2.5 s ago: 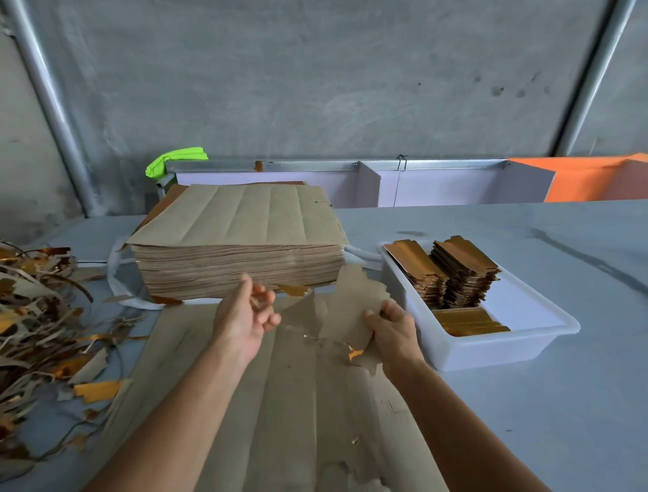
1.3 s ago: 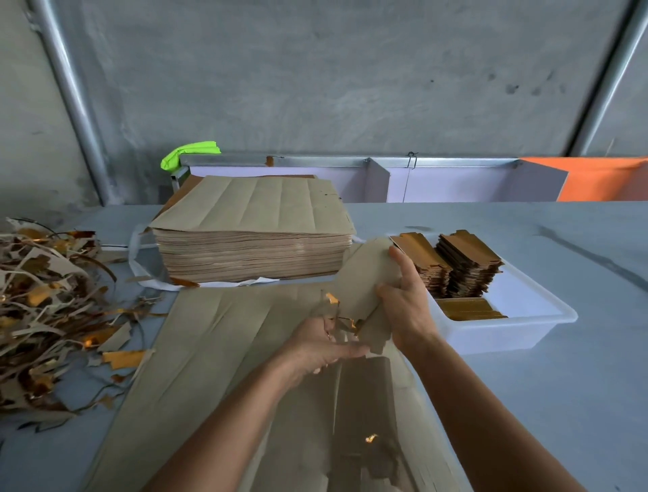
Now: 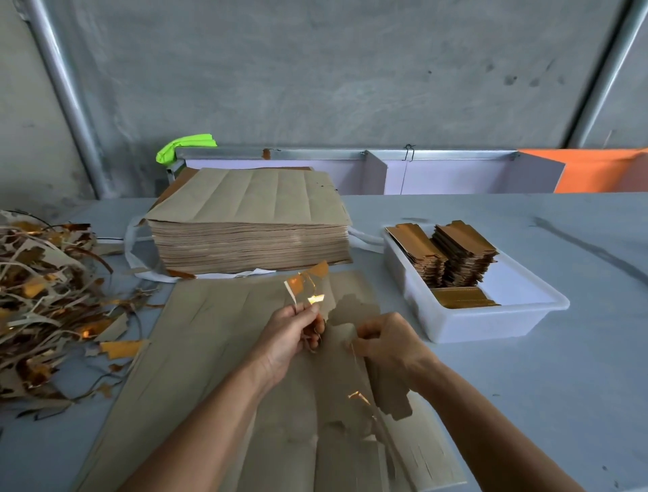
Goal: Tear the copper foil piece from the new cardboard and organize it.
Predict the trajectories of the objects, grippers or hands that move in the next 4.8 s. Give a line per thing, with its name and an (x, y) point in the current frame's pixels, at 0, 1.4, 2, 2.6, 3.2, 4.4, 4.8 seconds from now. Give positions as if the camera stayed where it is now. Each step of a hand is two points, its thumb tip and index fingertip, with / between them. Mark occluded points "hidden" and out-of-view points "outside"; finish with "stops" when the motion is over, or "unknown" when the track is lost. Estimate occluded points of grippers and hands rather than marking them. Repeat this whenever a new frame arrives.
bunch of die-cut foil-backed cardboard pieces: (377, 360) (349, 332) (347, 327) (357, 328) (344, 311) (365, 280) (383, 267)
partly torn cardboard sheet with copper foil backing: (294, 396) (267, 416) (277, 410) (278, 409) (283, 421) (281, 416) (281, 409)
left hand: (319, 307)/(321, 319) (282, 349)/(314, 323) (311, 343)/(308, 348) (321, 342)/(319, 348) (330, 311)/(334, 302) (349, 382)/(326, 382) (338, 377)/(343, 386)
right hand: (351, 339)/(350, 348) (351, 320)/(363, 300) (337, 311)/(359, 294) (351, 313)/(359, 301) (342, 311)/(342, 307) (373, 278)/(372, 276) (392, 266)/(390, 261)

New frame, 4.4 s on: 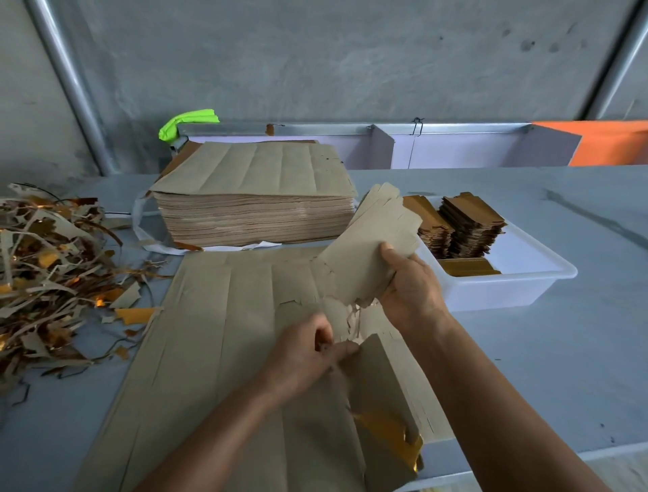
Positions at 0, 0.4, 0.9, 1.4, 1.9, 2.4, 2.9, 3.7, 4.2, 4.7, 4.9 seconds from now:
bunch of die-cut foil-backed cardboard pieces: (371, 246) (389, 234) (389, 349) (377, 345) (451, 275) (382, 338) (366, 360) (354, 334) (361, 346) (419, 308) (400, 311)
partly torn cardboard sheet with copper foil backing: (289, 375) (289, 369) (277, 366) (259, 368) (257, 359) (245, 370) (236, 373) (226, 351) (236, 358) (230, 355) (230, 357)
left hand: (354, 345)/(332, 345) (343, 340)/(348, 348) (329, 325)/(336, 340) (298, 329)/(310, 338) (293, 330)/(304, 342) (248, 313)/(256, 320) (259, 315)/(264, 320) (344, 381)/(318, 319) (312, 413)/(317, 390) (311, 414)/(306, 416) (293, 401)/(329, 365)
right hand: (379, 244)/(378, 243) (398, 233)/(396, 227) (379, 309)/(362, 316) (382, 310)/(383, 323) (478, 265)/(474, 273) (396, 305)/(377, 305) (345, 328)/(343, 337) (368, 323)/(365, 335) (362, 330)/(365, 335) (424, 294)/(436, 285) (401, 293)/(430, 259)

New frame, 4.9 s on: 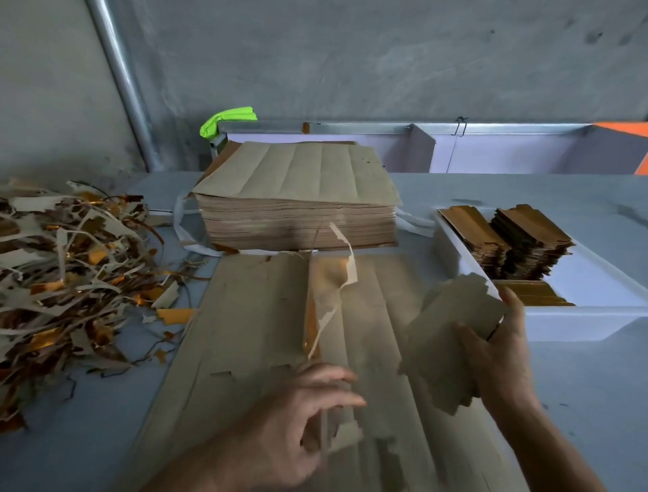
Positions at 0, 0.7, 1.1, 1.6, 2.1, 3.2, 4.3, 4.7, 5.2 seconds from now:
bunch of die-cut foil-backed cardboard pieces: (451, 340) (444, 390) (414, 387) (383, 361) (390, 345) (399, 330) (395, 360) (415, 319) (408, 324)
partly torn cardboard sheet with copper foil backing: (268, 380) (288, 397) (280, 391) (281, 388) (283, 382) (293, 389) (318, 391) (320, 397) (283, 384)
left hand: (333, 436)/(375, 402) (352, 373)/(352, 327) (326, 350)/(320, 350) (340, 369)/(319, 354) (319, 330)/(315, 340) (377, 328)/(388, 349) (324, 277)/(318, 286) (339, 289)/(329, 250) (368, 379)/(353, 366)
right hand: (453, 320)/(489, 284) (453, 359)/(442, 343) (419, 359)/(402, 346) (391, 327)/(372, 323) (402, 314)/(384, 317) (370, 309)/(384, 315) (383, 329)/(390, 355) (415, 302)/(407, 318) (417, 294)/(417, 308)

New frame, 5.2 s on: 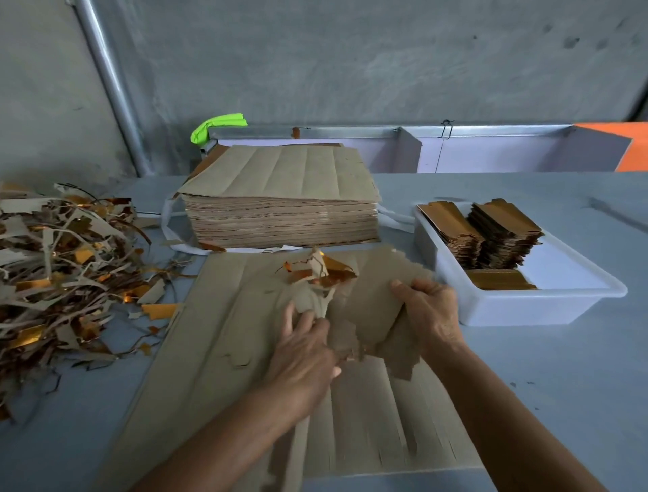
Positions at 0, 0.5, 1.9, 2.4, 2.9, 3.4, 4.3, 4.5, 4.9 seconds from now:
bunch of die-cut foil-backed cardboard pieces: (383, 309) (403, 300) (382, 305) (380, 310) (370, 310) (374, 305) (372, 287) (385, 281) (378, 281)
partly torn cardboard sheet with copper foil backing: (263, 370) (251, 370) (274, 359) (280, 364) (283, 367) (260, 364) (270, 372) (266, 374) (262, 374)
left hand: (344, 363)/(332, 353) (325, 383)/(314, 385) (290, 296)/(302, 295) (318, 298)/(313, 297) (348, 274)/(358, 278) (250, 258)/(267, 267) (327, 299)/(323, 305) (290, 278)/(290, 289) (258, 266)/(259, 278)
right hand: (390, 281)/(391, 295) (415, 276)/(412, 277) (392, 282)/(372, 275) (379, 282)/(370, 292) (347, 265)/(345, 281) (389, 290)/(383, 287) (379, 271)/(379, 271) (399, 272)/(402, 274) (389, 272)/(392, 271)

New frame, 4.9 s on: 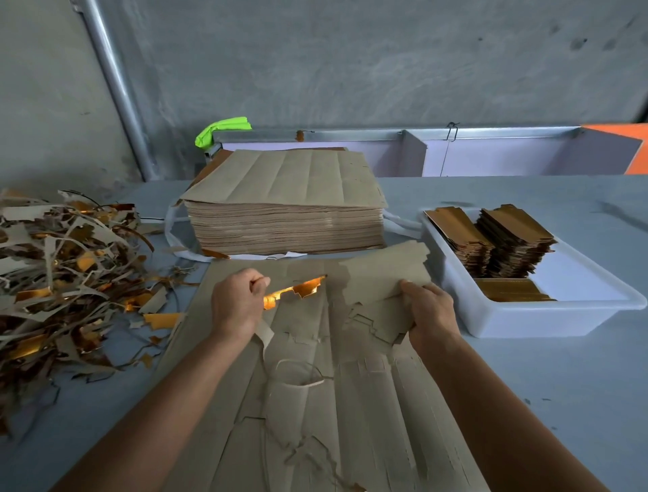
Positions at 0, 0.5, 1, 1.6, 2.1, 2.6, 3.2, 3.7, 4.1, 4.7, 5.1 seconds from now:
bunch of die-cut foil-backed cardboard pieces: (385, 291) (402, 315) (377, 320) (351, 306) (334, 307) (326, 304) (363, 280) (340, 261) (358, 270) (368, 300) (351, 302)
partly torn cardboard sheet with copper foil backing: (265, 385) (245, 391) (265, 382) (256, 366) (248, 378) (259, 378) (274, 396) (275, 399) stops
left hand: (261, 275)/(262, 287) (221, 291)/(204, 282) (298, 289)/(295, 299) (287, 217)/(299, 238) (300, 266)/(287, 239) (275, 246)/(265, 264) (265, 264)/(249, 268) (335, 333)/(306, 297) (307, 314)/(303, 316) (283, 289)/(284, 300) (289, 292)/(290, 301)
right hand: (396, 282)/(399, 281) (418, 299)/(420, 245) (375, 308)/(365, 298) (311, 272)/(327, 298) (306, 283)/(305, 297) (318, 276)/(324, 292) (374, 264)/(373, 277) (352, 248)/(352, 260) (363, 250)/(364, 265) (368, 284)/(382, 234) (351, 304)/(351, 237)

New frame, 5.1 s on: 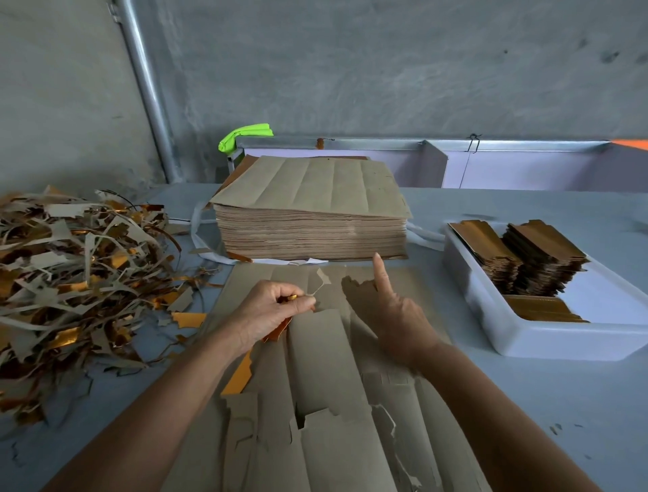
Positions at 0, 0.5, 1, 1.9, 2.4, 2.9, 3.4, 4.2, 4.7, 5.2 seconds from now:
bunch of die-cut foil-backed cardboard pieces: (377, 312) (383, 340) (357, 330) (383, 304) (396, 319) (393, 316) (425, 303) (378, 326) (381, 371) (375, 324)
partly torn cardboard sheet with copper foil backing: (304, 406) (307, 401) (306, 407) (303, 406) (308, 400) (306, 377) (290, 377) (283, 362) (290, 366) (254, 360)
left hand: (316, 299)/(316, 308) (320, 290)/(321, 296) (295, 274)/(296, 284) (258, 287)/(273, 274) (289, 291)/(302, 314) (364, 367)/(340, 313) (326, 362)/(323, 355) (305, 314)/(310, 319) (313, 311)/(317, 314) (280, 313)/(291, 323)
right hand: (376, 314)/(380, 247) (367, 316)/(346, 314) (351, 312)/(366, 334) (391, 296)/(390, 318) (400, 311)/(392, 325) (400, 303)/(402, 321) (432, 286)/(434, 300) (384, 315)/(380, 332) (342, 334)/(331, 341) (381, 314)/(386, 328)

